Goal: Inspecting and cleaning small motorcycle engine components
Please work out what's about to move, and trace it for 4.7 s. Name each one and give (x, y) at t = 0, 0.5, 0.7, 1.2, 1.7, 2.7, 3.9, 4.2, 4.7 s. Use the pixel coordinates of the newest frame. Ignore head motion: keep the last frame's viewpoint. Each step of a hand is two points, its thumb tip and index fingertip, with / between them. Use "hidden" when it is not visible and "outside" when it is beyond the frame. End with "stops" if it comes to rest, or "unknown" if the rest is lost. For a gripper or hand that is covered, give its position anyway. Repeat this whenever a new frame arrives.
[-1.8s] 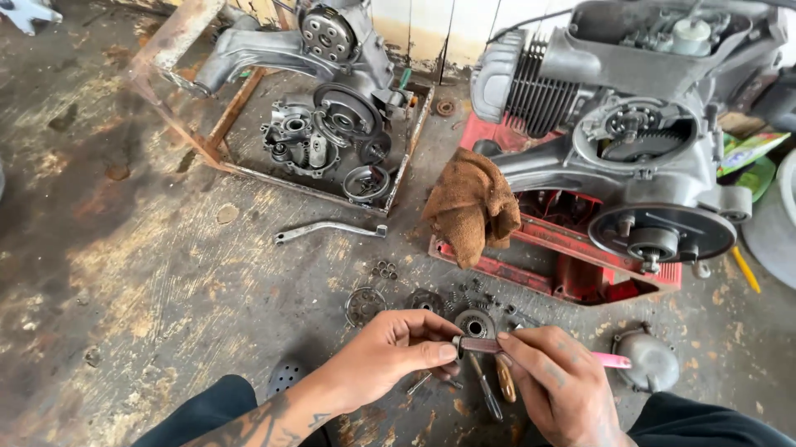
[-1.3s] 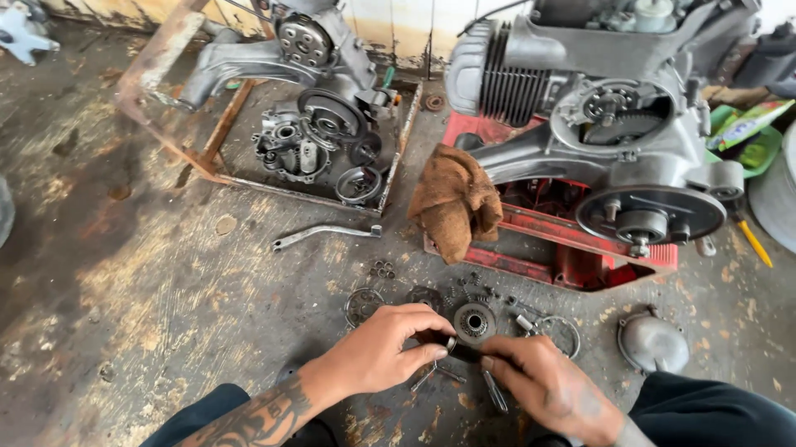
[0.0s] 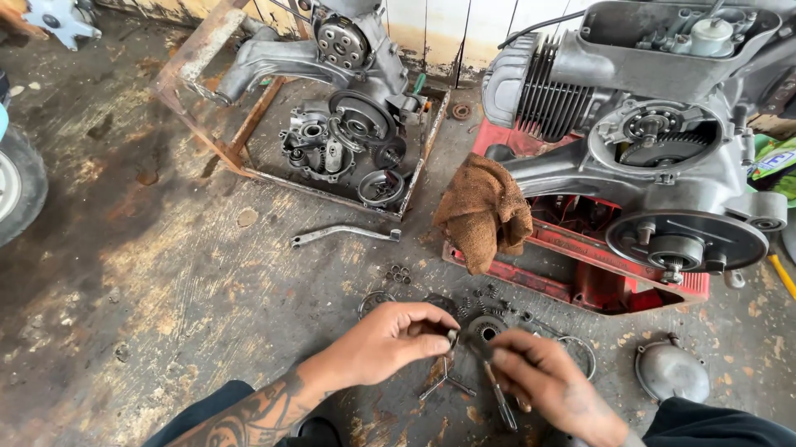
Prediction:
small round metal bushing: (453, 337) (456, 344) (448, 340) (446, 341) (447, 344) (446, 348) (438, 340) (448, 349) (441, 350)
pink-handled metal file: (485, 351) (489, 349) (475, 352) (505, 343) (469, 354) (497, 336) (523, 331) (485, 354) (483, 364)
right hand: (501, 357)/(487, 357) (502, 366)/(495, 345) (491, 373)/(483, 353) (518, 362)/(513, 346) (485, 374)/(476, 364) (506, 355)/(504, 337) (535, 345)/(522, 336) (500, 371)/(493, 349) (498, 371)/(483, 373)

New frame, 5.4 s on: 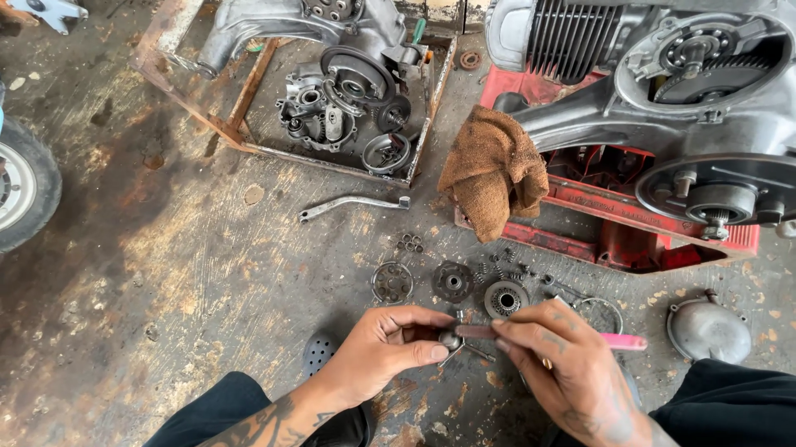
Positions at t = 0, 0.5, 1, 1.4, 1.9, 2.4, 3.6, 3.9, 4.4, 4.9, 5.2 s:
small round metal bushing: (450, 340) (441, 340) (447, 343) (446, 344) (450, 354) (448, 343) (410, 286) (425, 304) (351, 250) (227, 289) (176, 231)
pink-handled metal file: (488, 332) (482, 345) (482, 342) (482, 338) (480, 338) (479, 336) (477, 314) (480, 314) (497, 298) (607, 280) (689, 329)
left hand: (439, 357)/(453, 326) (434, 345)/(442, 323) (436, 344)/(446, 330) (443, 366)/(452, 332) (448, 381)/(453, 349) (440, 363)/(457, 330) (403, 301)/(414, 273) (419, 316)/(435, 292) (355, 273)/(353, 228) (206, 296)/(239, 284) (165, 243)/(183, 222)
right hand: (502, 356)/(491, 333) (499, 365)/(489, 344) (499, 360)/(489, 338) (501, 359)/(489, 336) (501, 360)/(488, 338) (497, 353)/(488, 335) (495, 338)/(494, 319) (496, 335)/(492, 316) (515, 319)/(509, 300) (635, 312)/(637, 291) (710, 359)/(708, 338)

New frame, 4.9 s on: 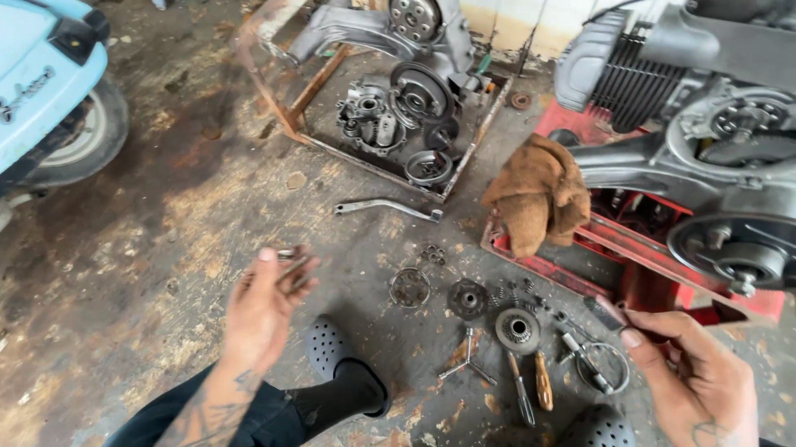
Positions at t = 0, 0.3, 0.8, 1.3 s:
small round metal bushing: (286, 256) (267, 195) (379, 262) (385, 310)
pink-handled metal file: (614, 317) (678, 382) (476, 370) (424, 352)
left hand: (269, 257)/(296, 254) (258, 202)/(272, 190) (376, 260)/(383, 273) (386, 316)/(393, 306)
right hand: (634, 350)/(638, 331) (694, 412)/(694, 393) (483, 391)/(483, 379) (429, 340)/(427, 338)

